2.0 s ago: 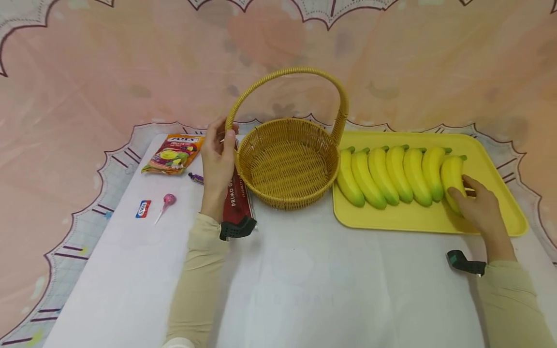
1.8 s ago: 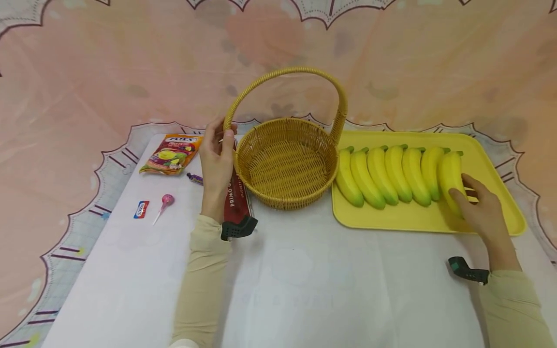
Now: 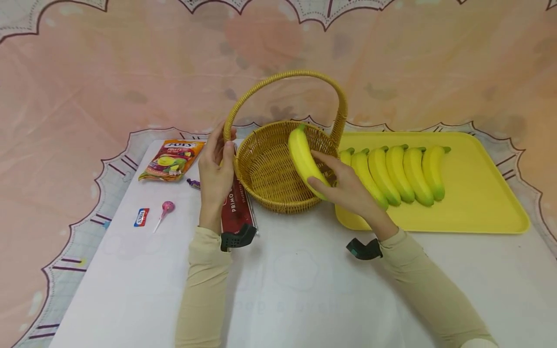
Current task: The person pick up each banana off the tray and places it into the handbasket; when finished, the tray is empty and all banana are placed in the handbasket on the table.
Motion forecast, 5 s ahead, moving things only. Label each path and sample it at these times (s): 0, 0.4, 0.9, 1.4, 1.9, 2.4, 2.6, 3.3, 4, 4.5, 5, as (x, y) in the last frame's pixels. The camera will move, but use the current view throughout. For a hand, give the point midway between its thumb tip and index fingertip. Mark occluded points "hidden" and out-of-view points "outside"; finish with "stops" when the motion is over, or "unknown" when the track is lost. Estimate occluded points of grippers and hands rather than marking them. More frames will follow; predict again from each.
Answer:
yellow banana: (304, 161) (277, 167) (257, 175) (261, 182) stops
yellow banana: (433, 172) (433, 172) (433, 172) (433, 172) (433, 172) (433, 172) (434, 163) (431, 168) (385, 172) (347, 176) (319, 170)
right hand: (303, 166) (273, 168) (257, 182) (284, 172) (343, 164) (427, 155) (432, 158) (429, 161) (384, 172) (350, 183) (319, 175)

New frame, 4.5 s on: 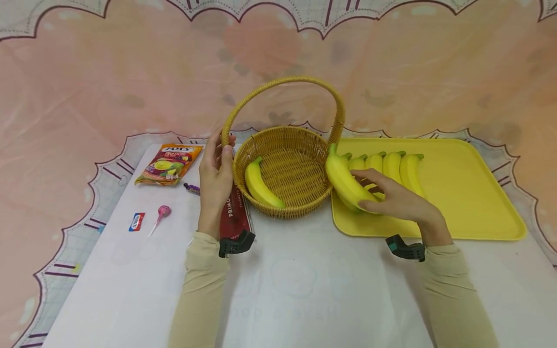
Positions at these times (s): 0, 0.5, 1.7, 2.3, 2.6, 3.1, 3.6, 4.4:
yellow banana: (345, 181) (317, 175) (273, 179) stops
right hand: (348, 188) (316, 180) (268, 177) (296, 166) (326, 163) (391, 163) (410, 175) (401, 176)

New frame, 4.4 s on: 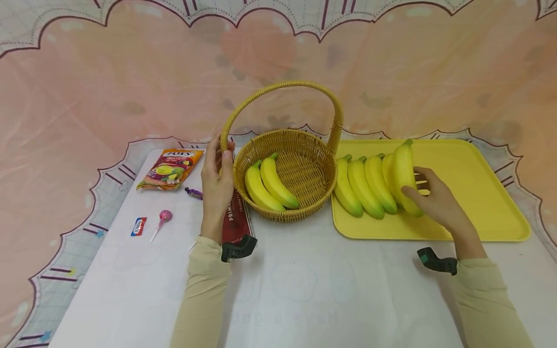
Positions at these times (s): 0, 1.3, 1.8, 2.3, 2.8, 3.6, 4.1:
yellow banana: (404, 177) (320, 169) (300, 157) (292, 162) (291, 167) stops
right hand: (401, 177) (318, 182) (298, 168) (287, 168) (282, 173) (310, 161) (366, 165)

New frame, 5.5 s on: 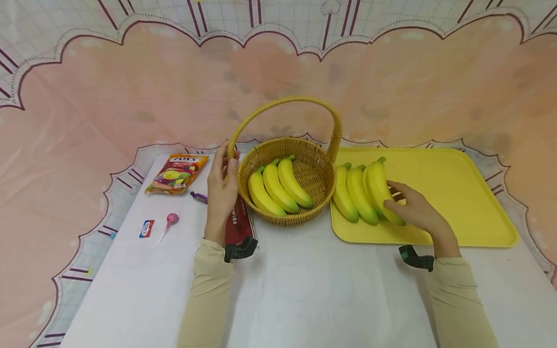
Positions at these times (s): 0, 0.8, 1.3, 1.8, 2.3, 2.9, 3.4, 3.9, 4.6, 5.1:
yellow banana: (379, 190) (337, 199) (306, 191) (278, 184) (259, 189) (258, 194) stops
yellow banana: (368, 185) (368, 185) (368, 185) (368, 185) (368, 185) (368, 185) (368, 185) (370, 185) (374, 193) (363, 200)
right hand: (379, 191) (338, 203) (304, 194) (275, 186) (257, 191) (275, 184) (343, 174) (366, 180) (372, 185) (360, 196)

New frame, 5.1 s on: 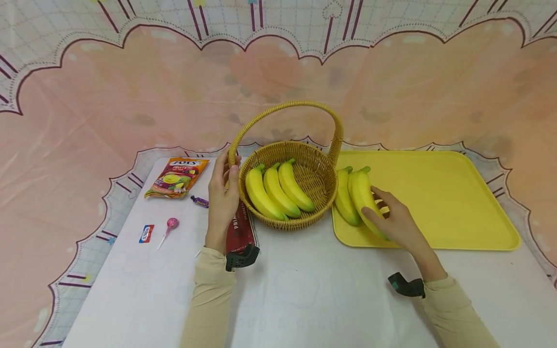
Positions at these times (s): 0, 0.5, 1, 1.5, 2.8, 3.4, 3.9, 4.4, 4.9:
yellow banana: (365, 200) (342, 203) (313, 192) (288, 181) (273, 188) stops
yellow banana: (353, 184) (353, 184) (353, 184) (353, 184) (353, 184) (353, 184) (354, 196) (361, 200) (348, 197)
right hand: (361, 199) (339, 202) (310, 190) (282, 175) (300, 176) (348, 181) (354, 190) (358, 188) (345, 187)

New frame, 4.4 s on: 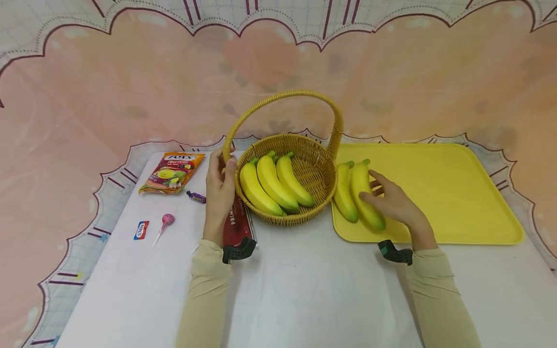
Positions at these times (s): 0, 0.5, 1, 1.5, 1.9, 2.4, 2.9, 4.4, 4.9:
yellow banana: (363, 193) (350, 191) (328, 190) (304, 174) (289, 171) (286, 174) stops
right hand: (358, 182) (346, 181) (323, 182) (299, 167) (284, 163) (285, 168) (314, 168) (347, 187) (351, 184)

